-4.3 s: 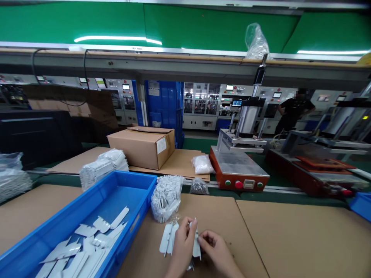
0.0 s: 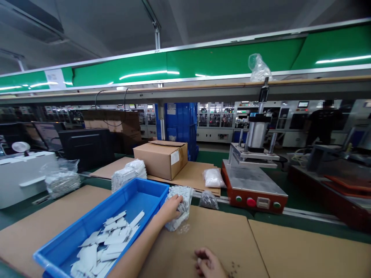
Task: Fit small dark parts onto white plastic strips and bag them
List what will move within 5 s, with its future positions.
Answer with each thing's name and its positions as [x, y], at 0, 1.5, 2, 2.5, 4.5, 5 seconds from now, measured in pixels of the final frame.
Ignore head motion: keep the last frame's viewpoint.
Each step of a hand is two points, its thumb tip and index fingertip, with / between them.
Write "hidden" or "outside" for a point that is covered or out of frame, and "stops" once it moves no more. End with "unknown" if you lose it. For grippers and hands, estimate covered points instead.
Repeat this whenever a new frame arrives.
bunch of white plastic strips: hidden [175, 203] [198, 226] [206, 243] [212, 258] [213, 260]
left hand: [178, 212]/[183, 205] [176, 195]/[174, 195] [199, 216]/[198, 215] [216, 255]/[217, 242] [217, 274]/[223, 260] [218, 271]/[226, 258]
right hand: [196, 257]/[196, 255] [196, 256]/[197, 256] [198, 260]/[212, 228] [199, 255]/[198, 245] [203, 263]/[201, 244] [204, 263]/[199, 248]

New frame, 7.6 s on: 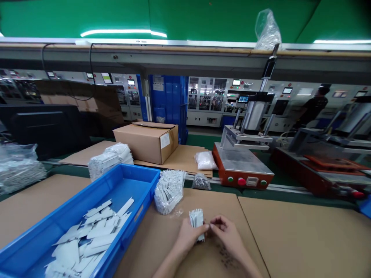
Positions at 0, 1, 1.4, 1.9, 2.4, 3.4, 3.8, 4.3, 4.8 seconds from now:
white plastic strip: hidden [202, 229] [204, 225] [204, 226] [205, 228] [202, 223] [201, 222] [204, 223] [204, 224]
left hand: [209, 225]/[205, 225] [204, 219]/[203, 218] [205, 221]/[202, 219] [206, 221]/[203, 218] [207, 223]/[204, 220] [204, 222]/[199, 217] [202, 219]/[198, 216] [205, 221]/[200, 217] [204, 221]/[200, 218]
right hand: [211, 224]/[212, 224] [212, 221]/[209, 223] [209, 224]/[207, 225] [208, 224]/[206, 224] [209, 225]/[207, 225] [208, 227]/[205, 226] [207, 227]/[205, 229] [208, 224]/[209, 225] [209, 225]/[210, 231]

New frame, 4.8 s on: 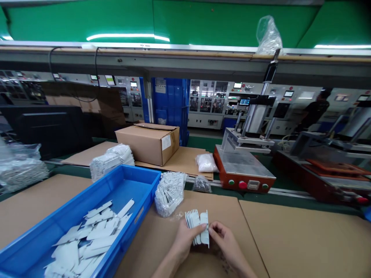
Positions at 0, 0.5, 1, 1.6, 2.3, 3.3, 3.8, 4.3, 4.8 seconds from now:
bunch of white plastic strips: [196, 226] [196, 225] [188, 221] [193, 225] stops
white plastic strip: [205, 228] [205, 231] [190, 254] stops
left hand: [204, 225]/[201, 221] [206, 225]/[202, 225] [193, 229]/[191, 228] [203, 224]/[200, 222] [205, 224]/[199, 222] [202, 223]/[198, 219] [200, 221]/[196, 217] [200, 220]/[195, 216] [203, 224]/[198, 219]
right hand: [210, 229]/[211, 235] [210, 235]/[213, 240] [211, 229]/[207, 227] [213, 223]/[211, 221] [209, 226]/[207, 222] [207, 230]/[205, 229] [206, 232]/[205, 230] [207, 228]/[205, 231] [204, 232]/[206, 237]

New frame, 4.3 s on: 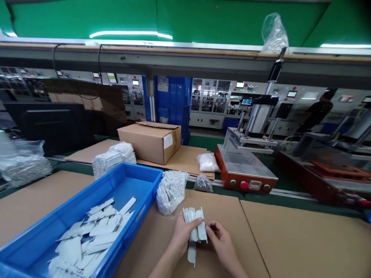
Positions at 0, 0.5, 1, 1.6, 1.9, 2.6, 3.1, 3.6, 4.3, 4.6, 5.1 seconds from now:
white plastic strip: [201, 225] [203, 228] [202, 227] [197, 230] [193, 254] stops
left hand: [202, 219]/[197, 215] [205, 223]/[199, 218] [203, 221]/[197, 216] [199, 223]/[195, 220] [194, 221]/[193, 218] [201, 222]/[197, 222] [208, 227]/[204, 225] [208, 226]/[204, 226] [206, 223]/[201, 220] [207, 222]/[204, 221] [202, 219]/[198, 219]
right hand: [208, 227]/[207, 230] [206, 231]/[207, 236] [207, 230]/[208, 236] [218, 225]/[218, 229] [229, 253]/[226, 242] [220, 225]/[220, 229] [213, 229]/[215, 227] [213, 224]/[211, 223] [211, 227]/[209, 221] [215, 222]/[213, 222] [209, 228]/[206, 230]

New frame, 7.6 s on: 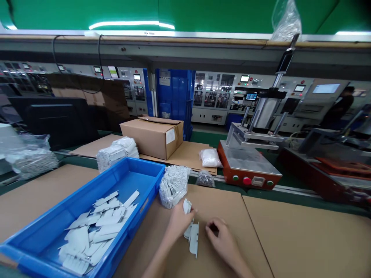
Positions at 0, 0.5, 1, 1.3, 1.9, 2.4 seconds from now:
bunch of white plastic strips: [187, 210] [198, 216] [198, 216] [199, 225] [195, 219] [195, 218]
left hand: [195, 210]/[192, 209] [209, 218]/[207, 219] [211, 219]/[205, 217] [203, 212]/[201, 215] [203, 212]/[198, 215] [201, 209]/[196, 214]
right hand: [208, 226]/[207, 229] [216, 218]/[214, 220] [214, 219]/[213, 219] [213, 219]/[211, 220] [207, 224]/[206, 227] [208, 222]/[207, 225]

